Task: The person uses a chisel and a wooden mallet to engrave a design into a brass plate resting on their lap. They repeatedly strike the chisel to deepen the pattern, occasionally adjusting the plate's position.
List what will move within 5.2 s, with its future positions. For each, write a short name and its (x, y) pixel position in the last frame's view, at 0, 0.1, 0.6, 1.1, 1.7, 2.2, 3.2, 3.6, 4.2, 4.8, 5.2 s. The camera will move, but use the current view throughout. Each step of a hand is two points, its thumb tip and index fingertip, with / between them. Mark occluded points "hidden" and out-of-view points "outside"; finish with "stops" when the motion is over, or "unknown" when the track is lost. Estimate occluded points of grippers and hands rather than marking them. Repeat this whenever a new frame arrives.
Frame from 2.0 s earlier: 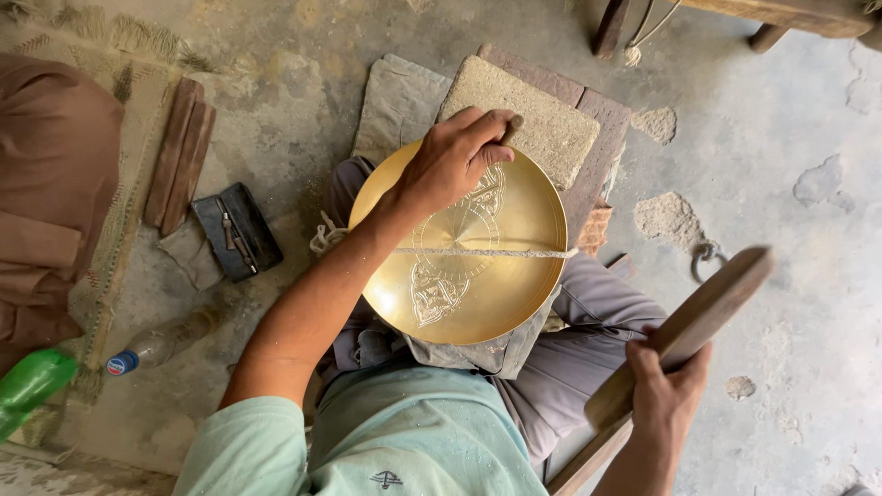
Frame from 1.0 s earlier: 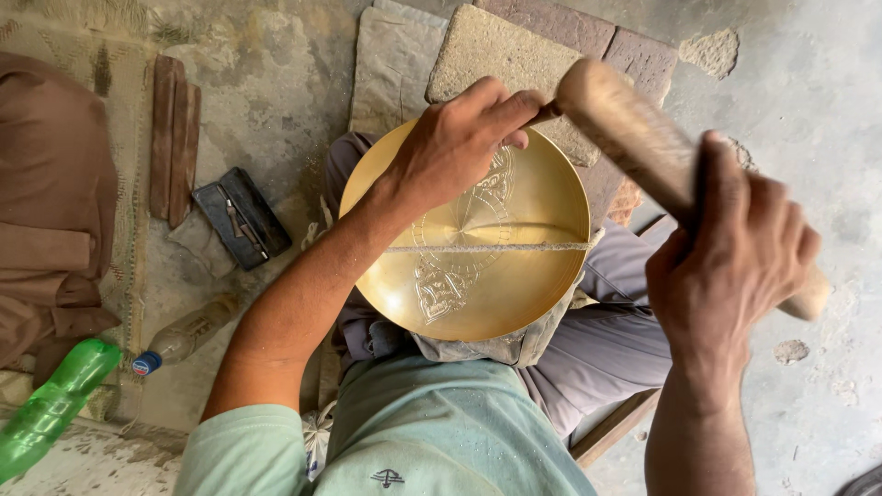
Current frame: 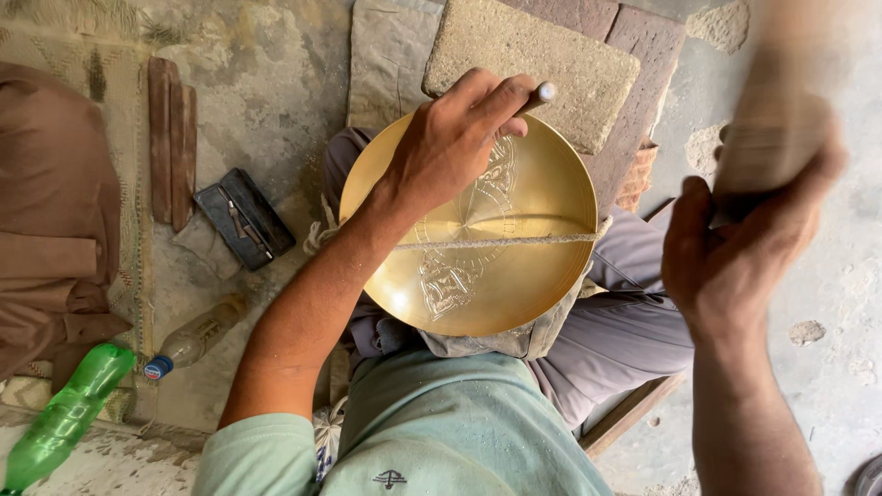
wooden mallet: (774, 117) (701, 157) (730, 118) (749, 85) (805, 69) (711, 105) (716, 70) (727, 67) (731, 62) (749, 38) (702, 92)
metal engraving chisel: (531, 102) (521, 104) (526, 100) (521, 97) (520, 88) (509, 103) (517, 90) (511, 95) (511, 89) (502, 87) (495, 108)
left hand: (528, 103)/(569, 52) (531, 101)/(575, 47) (531, 98)/(559, 51) (529, 97)/(549, 50) (539, 89)/(541, 46) (531, 96)/(537, 53) (549, 93)/(537, 52) (539, 94)/(527, 58) (543, 85)/(526, 46) (539, 81)/(516, 45) (531, 87)/(512, 62)
right hand: (717, 186)/(787, 111) (725, 166)/(768, 109) (753, 176)/(820, 95) (767, 145)/(766, 99) (780, 129)/(757, 89) (780, 118)/(780, 78) (787, 131)/(776, 107) (769, 102)/(765, 85) (780, 117)/(772, 70) (770, 110)/(768, 60) (783, 121)/(764, 79)

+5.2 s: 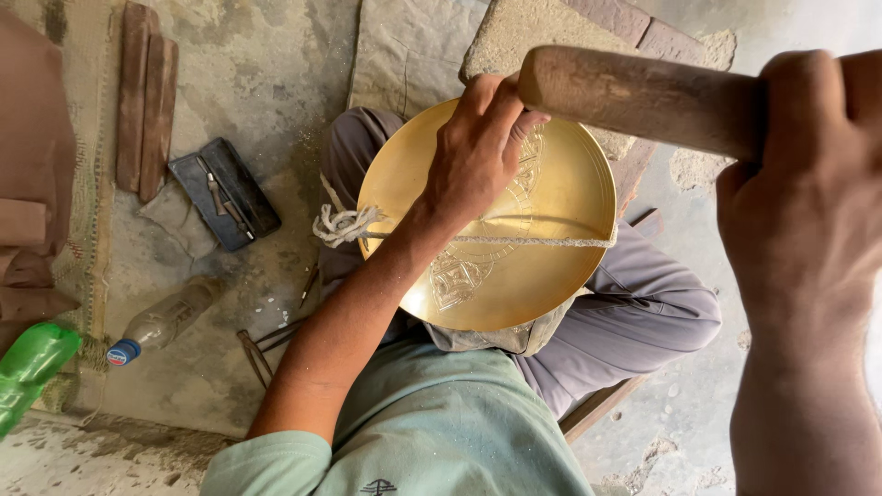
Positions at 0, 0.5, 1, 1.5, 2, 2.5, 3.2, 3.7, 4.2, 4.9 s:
wooden mallet: (724, 113) (724, 122) (765, 133) (715, 85) (705, 77) (737, 60) (717, 75) (756, 46) (714, 73) (749, 55)
metal engraving chisel: (525, 105) (524, 103) (505, 93) (498, 91) (515, 97) stops
left hand: (563, 89)/(549, 61) (559, 87)/(535, 66) (545, 79)/(530, 39) (545, 77)/(523, 62) (557, 83)/(530, 70) (554, 81)/(532, 53) (560, 82)/(536, 63) (553, 87)/(532, 55) (555, 89)/(531, 71) (557, 87)/(537, 58)
right hand: (792, 148)/(786, 107) (783, 169)/(777, 133) (747, 217)/(817, 119) (769, 136)/(776, 36) (799, 113)/(767, 47) (822, 118)/(808, 39) (791, 91)/(784, 29) (770, 114)/(788, 41) (791, 99)/(778, 87) (778, 118)/(786, 61)

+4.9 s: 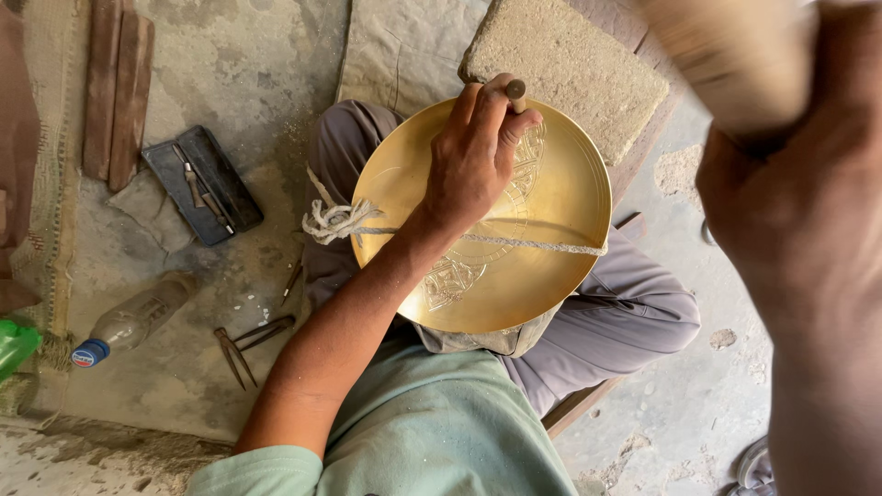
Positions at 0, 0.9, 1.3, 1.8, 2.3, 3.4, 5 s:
wooden mallet: (744, 69) (723, 72) (729, 68) (752, 68) (701, 95) (699, 94) (701, 87)
right hand: (768, 132)/(781, 76) (768, 111)/(759, 56) (750, 120)/(761, 45) (769, 127)/(770, 60) (756, 125)/(773, 75) (770, 106)/(761, 53) (762, 117)/(745, 63)

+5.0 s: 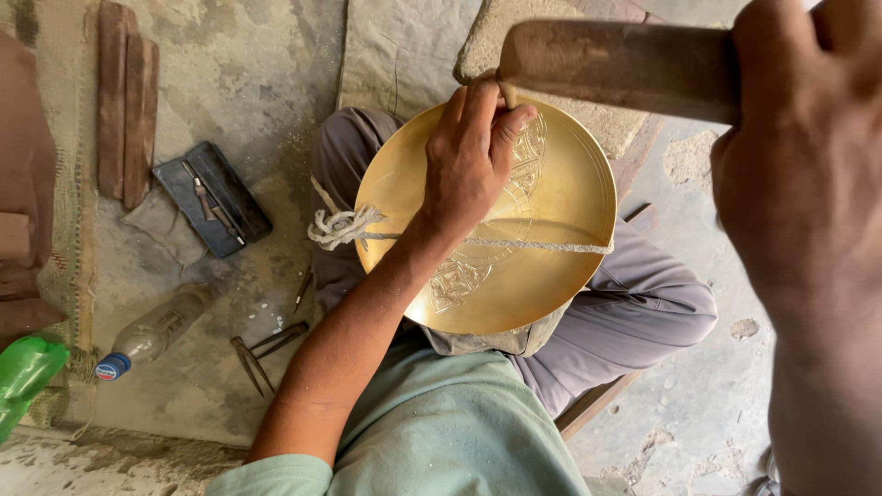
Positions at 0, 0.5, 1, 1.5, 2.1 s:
wooden mallet: (703, 73) (644, 60) (599, 49) (750, 97) (694, 114)
metal engraving chisel: (510, 96) (440, 91) (465, 108) (506, 106) (512, 109)
left hand: (545, 89)/(518, 63) (478, 91)/(456, 72) (505, 112)/(488, 84) (542, 102)/(518, 64) (539, 102)/(516, 86)

